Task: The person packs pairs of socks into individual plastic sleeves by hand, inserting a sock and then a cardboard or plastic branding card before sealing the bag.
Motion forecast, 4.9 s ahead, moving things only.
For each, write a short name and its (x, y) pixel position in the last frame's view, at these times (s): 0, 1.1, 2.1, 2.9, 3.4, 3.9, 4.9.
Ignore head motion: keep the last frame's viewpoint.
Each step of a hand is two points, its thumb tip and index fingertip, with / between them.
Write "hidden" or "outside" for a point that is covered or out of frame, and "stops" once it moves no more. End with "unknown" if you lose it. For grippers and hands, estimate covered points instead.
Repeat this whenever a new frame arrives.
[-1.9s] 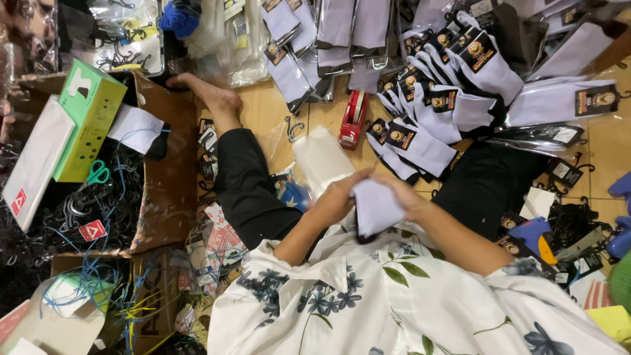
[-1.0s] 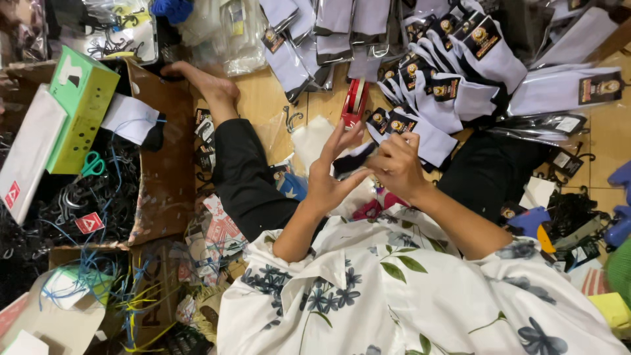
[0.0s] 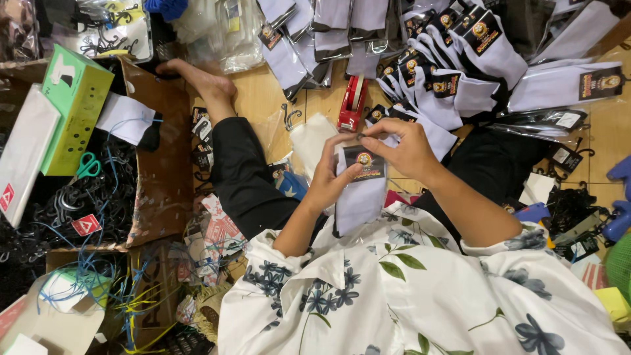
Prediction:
white and black sock pair with label: (360, 187) (352, 159) (338, 185) (342, 180) (317, 66) hidden hidden
clear plastic sleeve: (360, 190) (354, 167) (338, 185) (342, 180) (317, 66) hidden hidden
white and black sock pair with label: (430, 132) (430, 132) (430, 132) (430, 132) (430, 132) (422, 131) (369, 140)
clear plastic sleeve: hidden hidden hidden hidden hidden (334, 163) (291, 114)
left hand: (361, 164)/(349, 131) (354, 166)/(355, 175) (298, 163)/(303, 160) (311, 165)/(320, 161) (312, 150)/(297, 135) (314, 170)/(314, 172) (316, 119)/(316, 105)
right hand: (362, 142)/(362, 135) (364, 191)/(353, 175) (349, 123)/(351, 120) (352, 127)/(349, 130) (326, 101)/(345, 61) (406, 133)/(420, 106) (372, 138)/(380, 133)

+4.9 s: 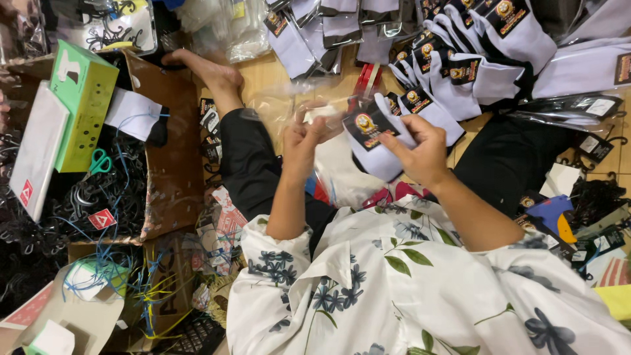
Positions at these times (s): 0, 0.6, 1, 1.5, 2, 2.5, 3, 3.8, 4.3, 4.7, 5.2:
white and black sock pair with label: (378, 138) (391, 143) (352, 138) (354, 152) (351, 168) (330, 179) (322, 179) (332, 169) hidden hidden hidden
clear plastic sleeve: (296, 110) (345, 147) (346, 169) (354, 167) (346, 177) (332, 184) (324, 183) (334, 175) hidden hidden hidden
white and black sock pair with label: (432, 112) (432, 112) (432, 112) (432, 112) (432, 112) (432, 112) (432, 112) (432, 112) (432, 112) (418, 131) (379, 155)
clear plastic sleeve: hidden hidden hidden hidden hidden hidden hidden hidden (342, 153) (338, 153) (310, 124)
left hand: (322, 116)/(322, 101) (357, 162)/(335, 127) (351, 172)/(353, 149) (366, 172)/(337, 128) (338, 203)/(317, 155) (295, 153)/(307, 144) (289, 160)/(293, 159) (309, 161)/(310, 149) (335, 163)/(316, 151) (325, 148)/(325, 154) (304, 110)/(306, 117)
right hand: (380, 135)/(389, 129) (393, 129)/(393, 125) (394, 173)/(368, 155) (368, 150)/(369, 157) (368, 181)/(367, 190) (343, 143)/(341, 144) (358, 114)/(358, 111) (332, 151)/(341, 147) (388, 95)/(400, 80) (412, 121)/(426, 111) (374, 151)/(385, 131)

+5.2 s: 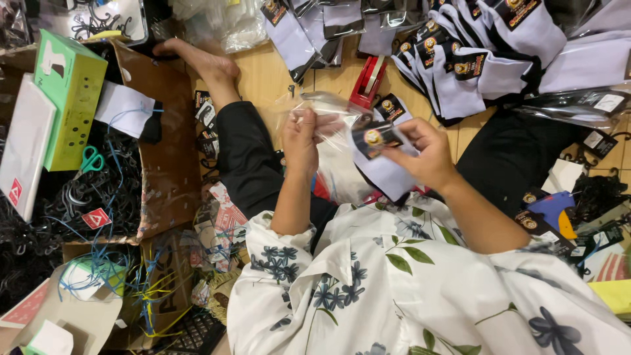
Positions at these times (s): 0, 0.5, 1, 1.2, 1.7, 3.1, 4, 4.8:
white and black sock pair with label: (385, 158) (359, 158) (388, 155) (375, 197) (351, 138) (362, 152) (359, 157) (353, 185)
clear plastic sleeve: (314, 123) (306, 102) (358, 140) (363, 183) (359, 180) (358, 153) (356, 159) (353, 182)
left hand: (308, 109)/(309, 115) (357, 138)/(346, 115) (346, 162)/(329, 134) (362, 186)/(375, 157) (356, 168)/(346, 135) (312, 126)/(349, 125) (324, 144)/(350, 148) (323, 141)/(330, 133)
right hand: (380, 153)/(392, 132) (360, 159)/(375, 138) (392, 135)/(390, 132) (369, 163)/(366, 167) (372, 177)/(369, 183) (365, 153)/(378, 156) (379, 173)/(387, 171) (373, 200)/(387, 210)

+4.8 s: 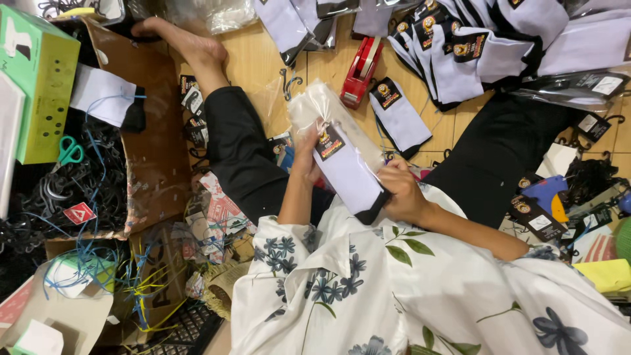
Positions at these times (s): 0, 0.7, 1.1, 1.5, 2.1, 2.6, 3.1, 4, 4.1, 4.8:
white and black sock pair with label: (348, 173) (350, 158) (351, 173) (356, 177) (342, 155) (348, 181) (341, 177) (344, 29) hidden hidden
clear plastic sleeve: (348, 170) (350, 161) (351, 177) (356, 180) (341, 163) (348, 181) (341, 177) (344, 32) hidden hidden
left hand: (316, 128)/(322, 118) (328, 141)/(345, 149) (349, 140)/(341, 115) (363, 156)/(356, 132) (326, 137)/(337, 145) (319, 140)/(328, 133) (303, 149)/(312, 143) (328, 130)/(317, 118) (334, 145)/(312, 142) (311, 136)/(314, 145)
right hand: (369, 188)/(384, 197) (355, 190)/(352, 191) (355, 155)/(350, 119) (365, 129)/(373, 130) (357, 166)/(352, 167) (343, 134)/(341, 129) (356, 97)/(354, 98) (355, 56)/(372, 32) (368, 47)/(395, 7) (396, 105)/(408, 94)

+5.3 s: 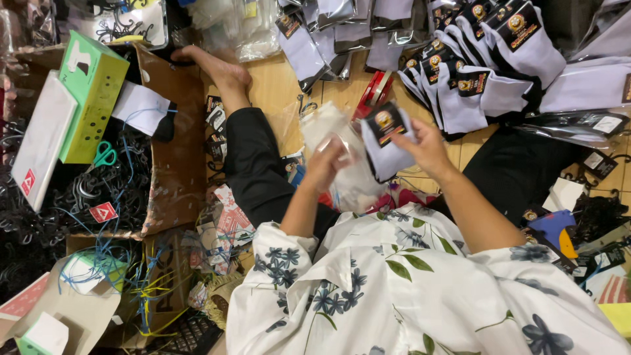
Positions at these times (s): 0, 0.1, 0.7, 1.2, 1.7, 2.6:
white and black sock pair with label: (388, 141) (403, 134) (366, 165) (385, 172) (363, 137) (365, 157)
clear plastic sleeve: (340, 158) (339, 154) (311, 120) (342, 105) (365, 182) (360, 163)
left hand: (340, 140)/(342, 141) (324, 132)/(318, 115) (346, 130)/(330, 100) (358, 173)/(354, 142) (366, 191)/(362, 152) (329, 141)/(371, 176)
right hand: (387, 137)/(392, 123) (405, 133)/(410, 117) (366, 155)/(373, 147) (378, 157)/(382, 146) (372, 195)/(367, 155) (378, 177)/(372, 177)

